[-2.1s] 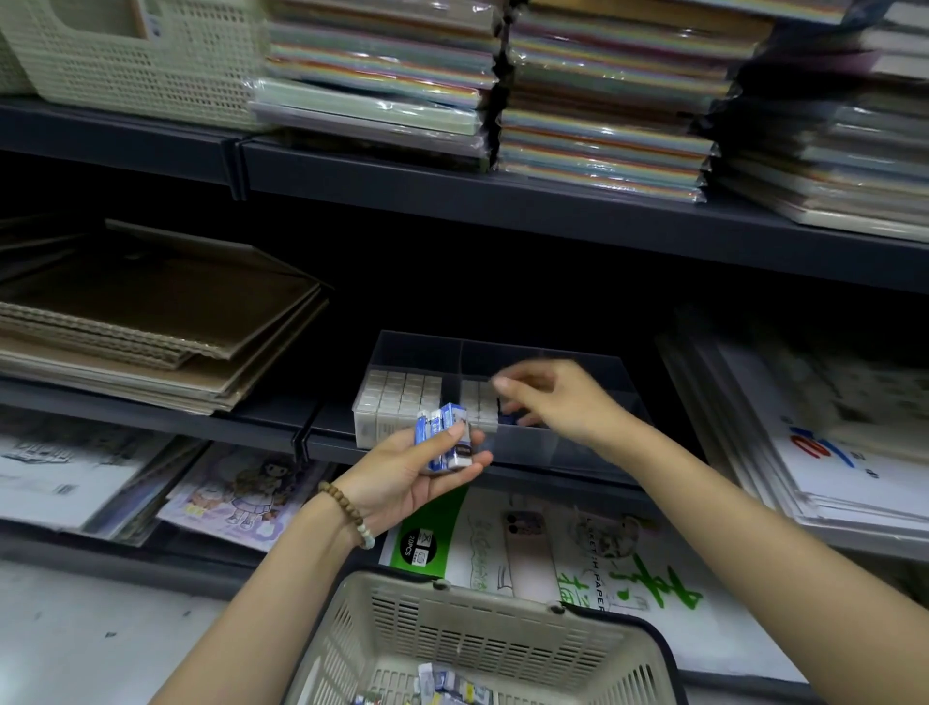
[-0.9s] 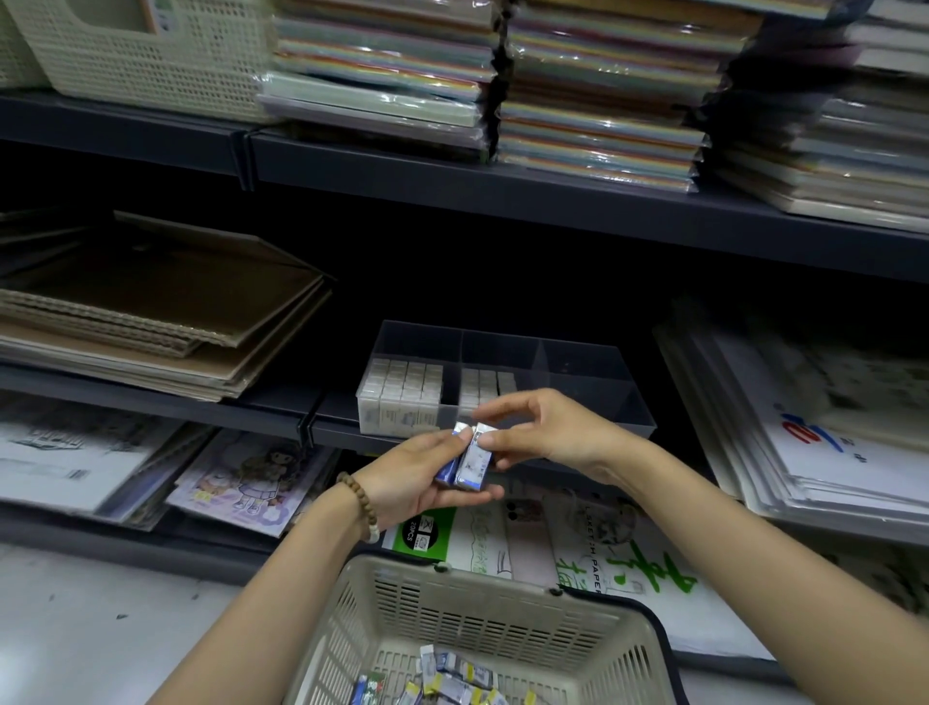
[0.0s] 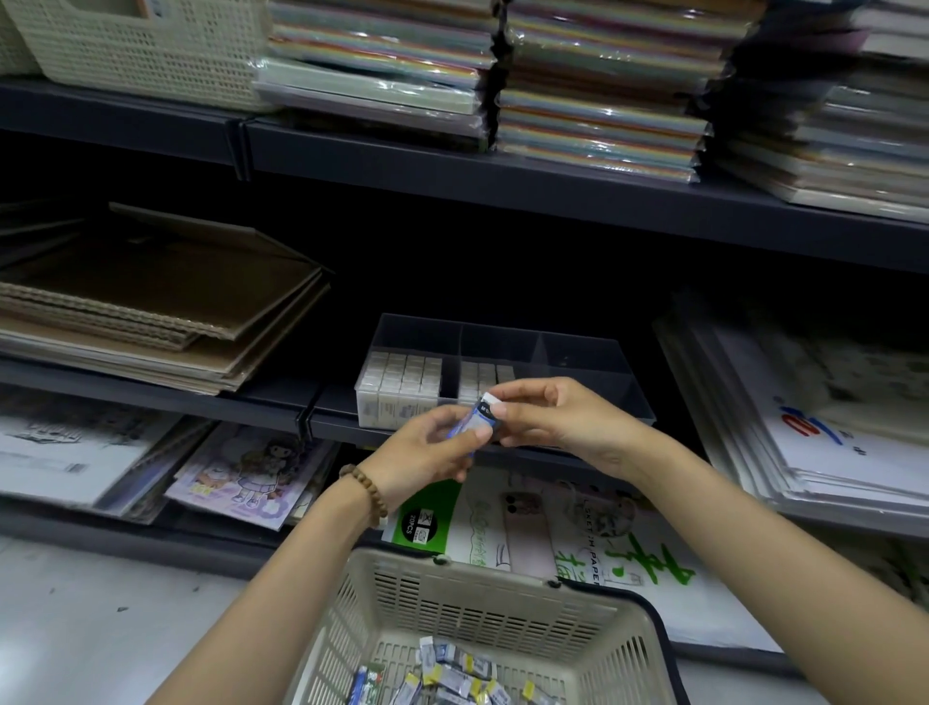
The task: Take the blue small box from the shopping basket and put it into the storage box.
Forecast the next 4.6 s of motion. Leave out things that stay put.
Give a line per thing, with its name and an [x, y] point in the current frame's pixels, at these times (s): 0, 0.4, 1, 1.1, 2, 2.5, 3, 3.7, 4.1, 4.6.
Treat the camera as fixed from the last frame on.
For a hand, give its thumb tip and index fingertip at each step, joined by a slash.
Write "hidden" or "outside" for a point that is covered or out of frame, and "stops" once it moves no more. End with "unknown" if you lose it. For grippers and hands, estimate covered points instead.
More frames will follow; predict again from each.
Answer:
bunch of small blue-white boxes: [478, 420] [514, 392] [514, 381] [514, 382] [502, 389] [492, 388] [492, 388] hidden hidden hidden
small blue-white box: [483, 416] [516, 389] [514, 380] [514, 381] [501, 392] [494, 395] hidden hidden hidden hidden
left hand: [491, 432]/[494, 423] [497, 400]/[485, 374] [483, 421]/[472, 385] [482, 426]/[473, 385] [477, 423]/[469, 384] [465, 423]/[461, 383] [418, 677]/[417, 676] outside outside outside
right hand: [487, 407]/[477, 396] [522, 379]/[510, 368] [512, 369]/[513, 347] [512, 369]/[513, 347] [498, 381]/[500, 388] [498, 368]/[506, 351] outside outside outside outside

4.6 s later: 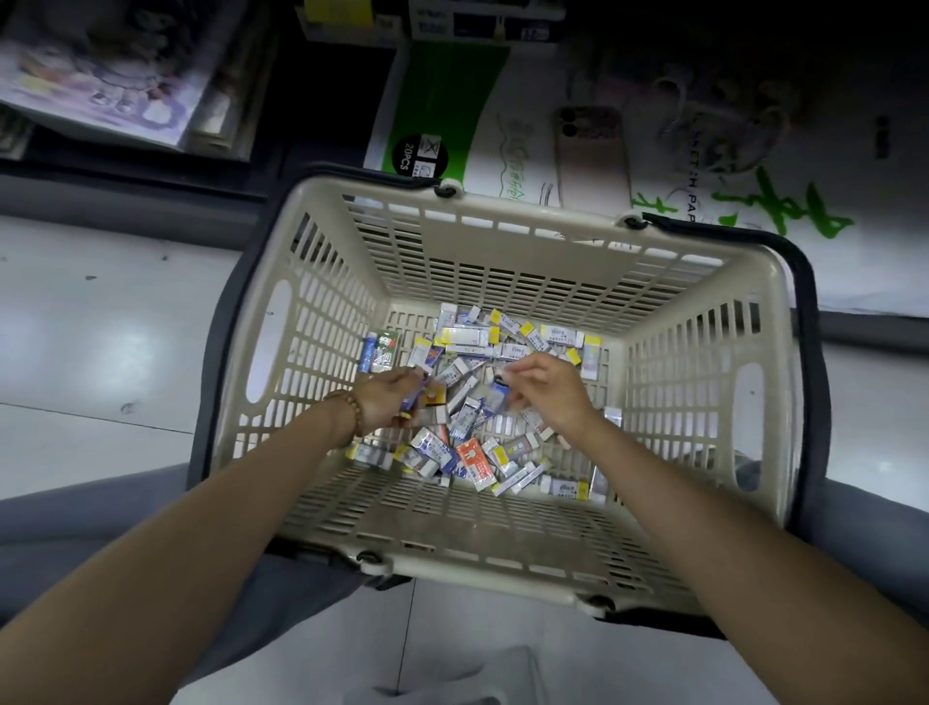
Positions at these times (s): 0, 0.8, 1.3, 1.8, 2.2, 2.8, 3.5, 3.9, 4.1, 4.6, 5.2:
bunch of small blue-white boxes: [414, 394] [379, 392] [392, 359] [384, 356] [393, 355] [381, 372] [395, 371] [217, 296] [114, 326] [137, 345] [187, 332]
small blue-white box: [367, 353] [367, 353] [367, 353] [367, 353] [367, 353] [367, 353] [367, 353] [367, 353] [364, 355] [369, 399] [393, 345]
left hand: [425, 368]/[432, 388] [400, 358]/[394, 379] [409, 338]/[414, 350] [399, 336]/[405, 340] [423, 377]/[418, 349] [402, 337]/[405, 353] [420, 329]/[427, 355] [253, 259]/[265, 272] [124, 280]/[121, 286] [126, 294]/[159, 313] [197, 280]/[217, 292]
right hand: [502, 378]/[507, 374] [488, 391]/[494, 394] [443, 328]/[447, 316] [526, 396]/[528, 393] [473, 393]/[485, 374] [470, 391]/[475, 391] [468, 357]/[465, 350] [342, 303]/[331, 315] [352, 379]/[367, 343] [350, 386]/[356, 375] [395, 337]/[399, 328]

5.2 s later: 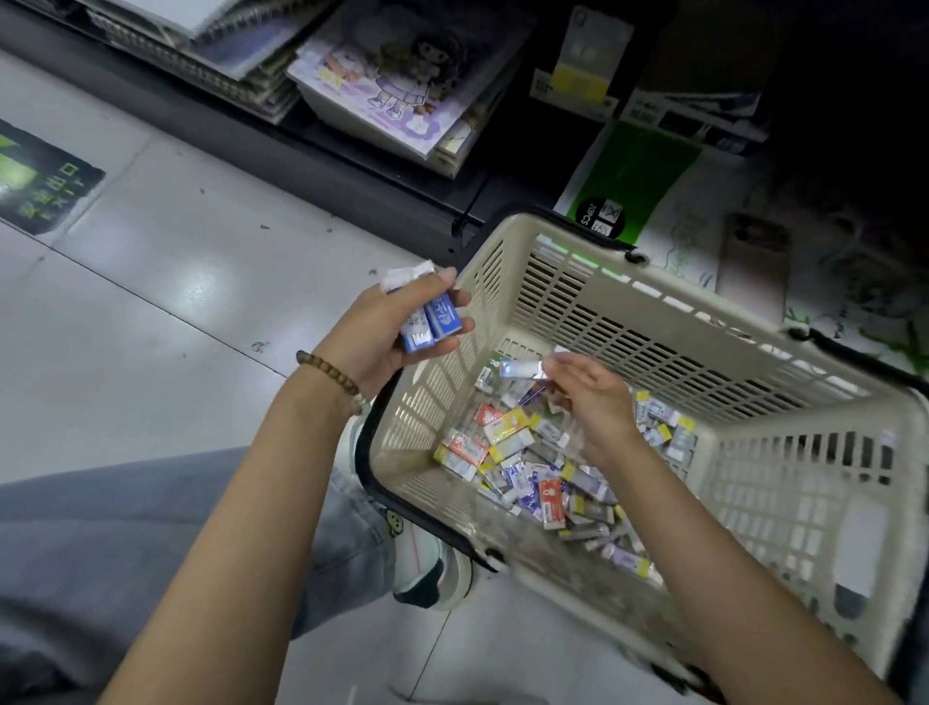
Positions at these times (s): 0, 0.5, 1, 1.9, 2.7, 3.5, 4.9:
bunch of small blue-white boxes: [424, 310] [503, 364] [493, 352] [566, 363] outside outside outside
small blue-white box: [524, 369] [555, 358] [533, 329] [619, 342] outside outside outside
small blue-white box: hidden hidden hidden [680, 424] outside outside outside
left hand: [453, 272]/[457, 285] [551, 357]/[539, 352] [524, 327]/[521, 332] [607, 342]/[608, 350] outside outside outside
right hand: [540, 364]/[545, 358] [581, 343]/[574, 341] [534, 385]/[546, 369] [666, 402]/[660, 398] outside outside outside

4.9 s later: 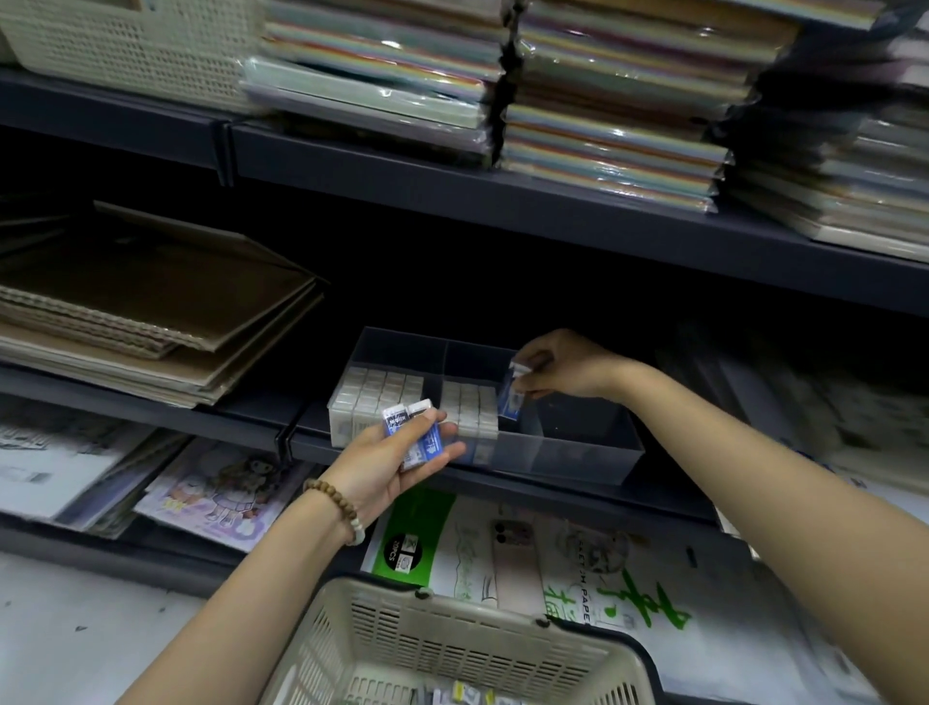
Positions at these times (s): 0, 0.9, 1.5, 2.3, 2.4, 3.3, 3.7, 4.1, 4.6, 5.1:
bunch of small blue-white boxes: [415, 433] [426, 449] [437, 459] [468, 468] [467, 465] [523, 391] [540, 400] [517, 412] [511, 418] [509, 420]
small blue-white box: [514, 392] [507, 401] [506, 411] [509, 413] [509, 413] hidden hidden hidden hidden hidden
left hand: [434, 410]/[448, 418] [448, 446]/[454, 442] [462, 456]/[462, 456] [470, 443]/[484, 459] [484, 451]/[481, 462] [530, 417]/[520, 386] [498, 446]/[487, 386] [494, 457]/[488, 399] stops
right hand: [513, 384]/[513, 360] [506, 407]/[517, 380] [513, 401]/[518, 385] [484, 451]/[482, 449] [483, 452]/[487, 446] [534, 391]/[525, 375] [548, 383]/[532, 388] [517, 402]/[519, 389] [504, 391]/[520, 399] [503, 404]/[514, 412]

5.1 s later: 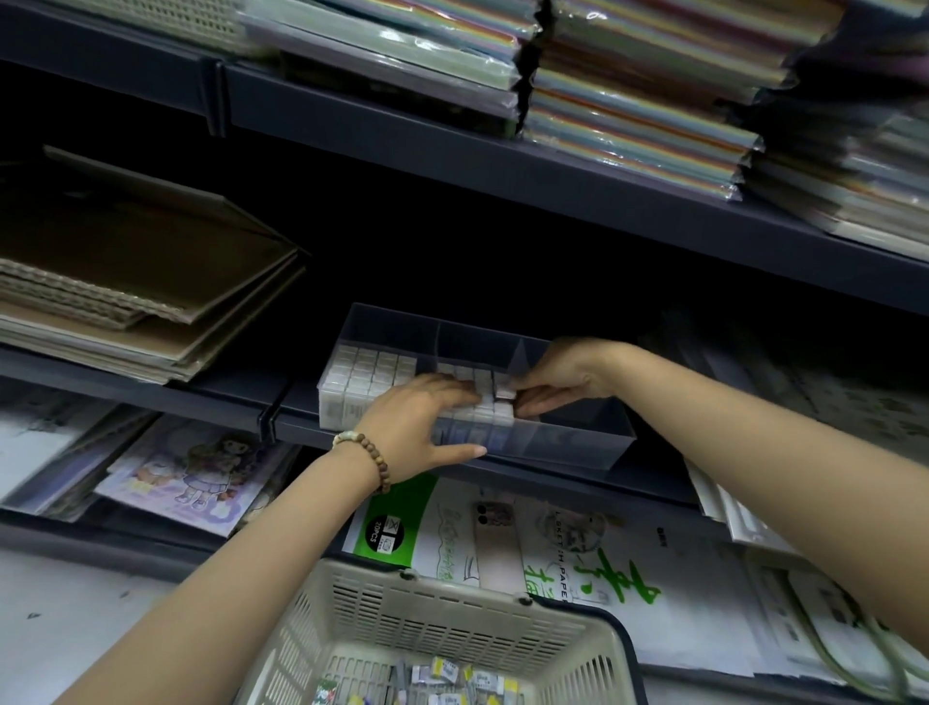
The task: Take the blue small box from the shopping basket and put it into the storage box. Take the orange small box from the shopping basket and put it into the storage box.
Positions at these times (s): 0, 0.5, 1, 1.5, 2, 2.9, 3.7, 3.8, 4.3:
bunch of small blue-white boxes: [504, 404] [501, 405] [473, 409] [473, 409] [473, 409] hidden hidden hidden hidden
clear divided storage box: [475, 388] [475, 388] [448, 389] [443, 385] [434, 379] stops
left hand: [487, 448]/[481, 388] [484, 446]/[481, 389] [452, 439]/[449, 395] [492, 464]/[481, 402] [482, 565]/[462, 487] outside outside outside outside
right hand: [499, 388]/[508, 397] [498, 383]/[497, 387] [480, 387]/[481, 384] [545, 435]/[530, 418] [577, 501]/[576, 449] outside outside outside outside

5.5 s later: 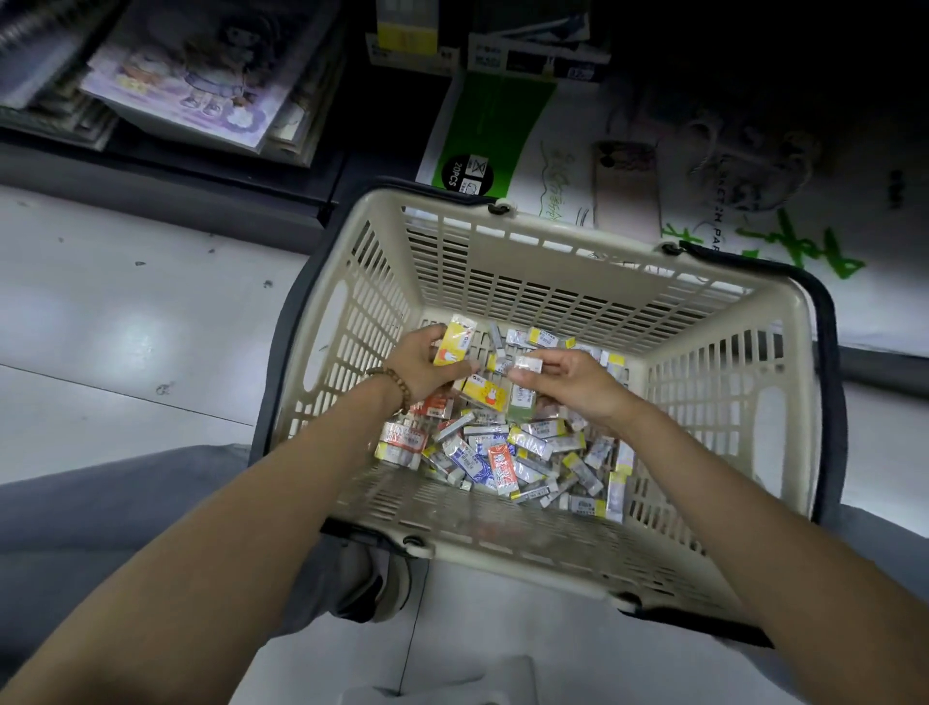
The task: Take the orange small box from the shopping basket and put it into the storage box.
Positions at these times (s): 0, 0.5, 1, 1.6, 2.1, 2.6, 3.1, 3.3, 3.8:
small yellow-white box: [454, 342] [470, 347] [473, 357] [371, 292] [366, 300] [395, 328] [366, 311] [367, 309] [427, 289]
small green-white box: [524, 387] [551, 385] [500, 364] [392, 301] [389, 311] [404, 330] [390, 306] [391, 305] [466, 284]
small dark blue rabbit box: hidden hidden hidden [457, 370] [427, 394] [447, 322] [401, 337] [403, 336] [461, 330]
small orange box: [434, 406] [434, 406] [434, 406] [434, 406] [434, 406] [434, 406] [426, 416] [420, 422] [538, 343]
left hand: [481, 361]/[468, 338] [474, 344]/[475, 337] [502, 383]/[497, 372] [405, 300]/[386, 306] [404, 296]/[394, 311] [406, 302]/[426, 321] [407, 309]/[408, 327] [410, 307]/[410, 325] [459, 266]/[478, 312]
right hand: [506, 375]/[509, 358] [532, 370]/[543, 360] [507, 352]/[517, 339] [433, 382]/[454, 363] [408, 416]/[426, 392] [454, 342]/[454, 336] [412, 427]/[430, 400] [417, 423]/[428, 410] [546, 322]/[543, 307]

